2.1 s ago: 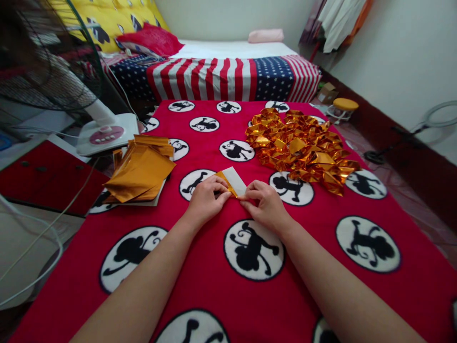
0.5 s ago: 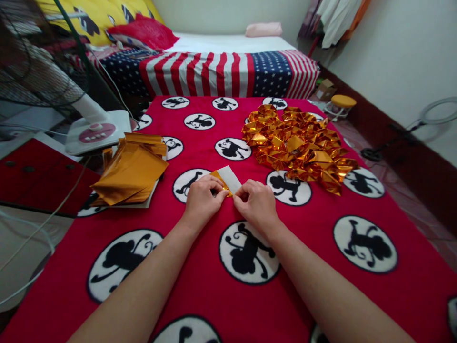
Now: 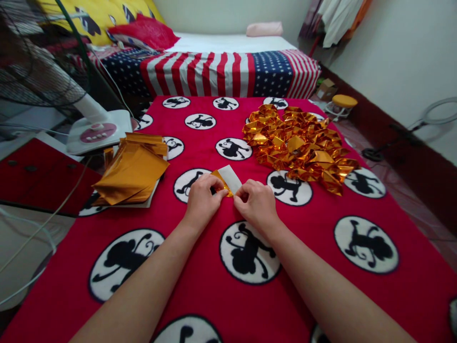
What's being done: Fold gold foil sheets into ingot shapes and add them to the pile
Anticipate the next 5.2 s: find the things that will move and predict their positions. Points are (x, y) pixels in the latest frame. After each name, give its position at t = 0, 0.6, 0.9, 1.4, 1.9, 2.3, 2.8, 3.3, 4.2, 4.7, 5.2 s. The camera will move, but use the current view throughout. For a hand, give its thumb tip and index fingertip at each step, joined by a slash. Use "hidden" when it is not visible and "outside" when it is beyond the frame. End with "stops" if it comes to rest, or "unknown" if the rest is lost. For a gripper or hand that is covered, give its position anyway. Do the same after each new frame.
gold foil sheet with white backing: (228, 180) (227, 179) (228, 180) (229, 180) (229, 181) (228, 181) (228, 181) (233, 182) stops
left hand: (225, 190)/(224, 192) (232, 192)/(230, 193) (233, 193)/(229, 193) (228, 192)/(229, 193) (223, 190)/(230, 193) (223, 189)/(225, 189) (227, 192)/(225, 192) (229, 193)/(228, 193) (232, 198)/(232, 197) stops
right hand: (238, 196)/(239, 201) (243, 192)/(241, 193) (245, 193)/(241, 192) (240, 198)/(235, 198) (242, 190)/(244, 175) (245, 189)/(240, 183) (243, 187)/(239, 176) (244, 195)/(238, 192) (240, 199)/(237, 201) (239, 194)/(238, 195) (241, 194)/(243, 198)

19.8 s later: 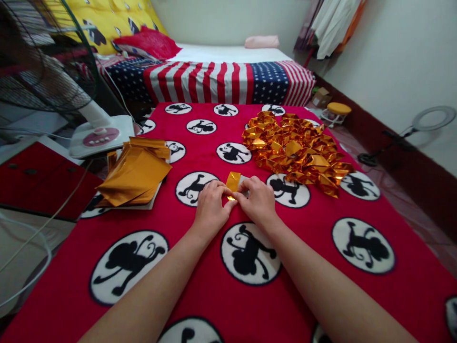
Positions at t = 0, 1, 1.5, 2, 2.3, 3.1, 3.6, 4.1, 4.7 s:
gold foil sheet with white backing: (234, 186) (235, 186) (239, 189) (249, 205) (247, 216) (227, 208) (230, 205) stops
left hand: (233, 199)/(232, 196) (231, 200)/(231, 196) (231, 201)/(227, 187) (232, 202)/(232, 198) (234, 201)/(233, 199) (228, 188)/(231, 193) (232, 186)/(236, 187) (230, 201)/(233, 205) (227, 211)/(232, 210)
right hand: (234, 192)/(241, 193) (237, 189)/(242, 190) (238, 169)/(243, 168) (257, 197)/(260, 195) (258, 216)/(260, 210) (244, 226)/(243, 222) (243, 213)/(234, 208) (240, 214)/(233, 215) (236, 219)/(231, 219)

